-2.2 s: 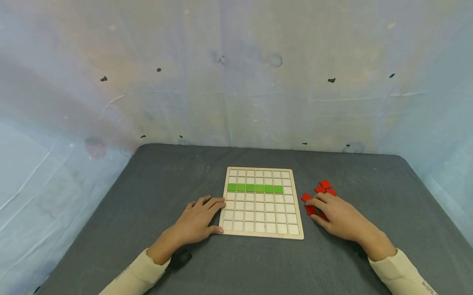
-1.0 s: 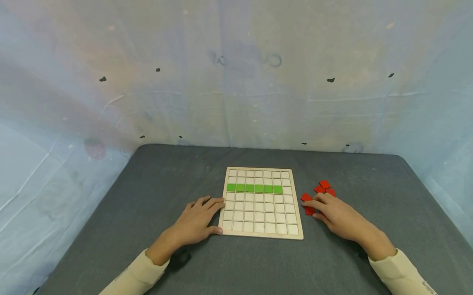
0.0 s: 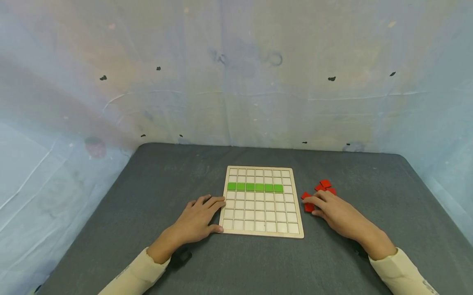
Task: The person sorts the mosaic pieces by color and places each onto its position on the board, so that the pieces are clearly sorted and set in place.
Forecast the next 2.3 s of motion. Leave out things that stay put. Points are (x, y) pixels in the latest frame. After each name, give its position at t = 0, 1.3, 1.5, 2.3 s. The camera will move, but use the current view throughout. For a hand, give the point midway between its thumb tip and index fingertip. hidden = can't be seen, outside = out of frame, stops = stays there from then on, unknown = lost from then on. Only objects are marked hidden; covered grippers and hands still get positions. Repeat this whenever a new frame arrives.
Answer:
red square tile: (309, 207) (288, 201) (282, 198) (261, 193)
right hand: (305, 209) (283, 205) (279, 201) (256, 196)

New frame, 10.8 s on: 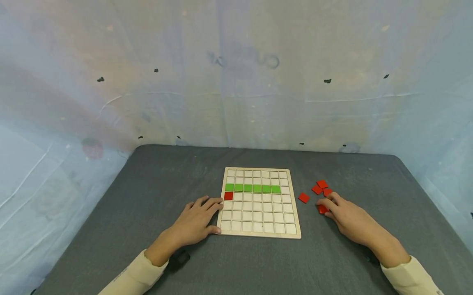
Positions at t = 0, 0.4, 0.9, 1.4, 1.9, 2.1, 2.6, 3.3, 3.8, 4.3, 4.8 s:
red square tile: (323, 209) (323, 208) (322, 208) (319, 209) (310, 207) (307, 206) (303, 204) (291, 200) (281, 198) (265, 192) (256, 192)
right hand: (318, 213) (317, 211) (317, 212) (313, 212) (304, 210) (302, 209) (297, 207) (286, 203) (276, 201) (259, 196) (251, 196)

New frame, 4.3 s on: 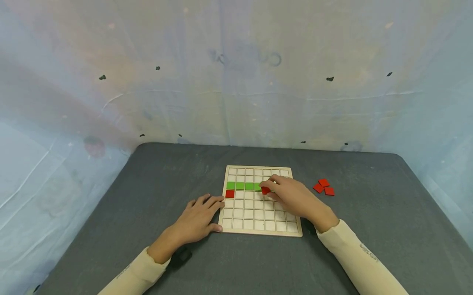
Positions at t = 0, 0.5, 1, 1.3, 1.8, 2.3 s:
red square tile: (266, 190) (258, 191) (250, 192) (246, 192) (240, 192) (239, 193)
right hand: (261, 194) (253, 194) (244, 195) (241, 195) (235, 195) (235, 195)

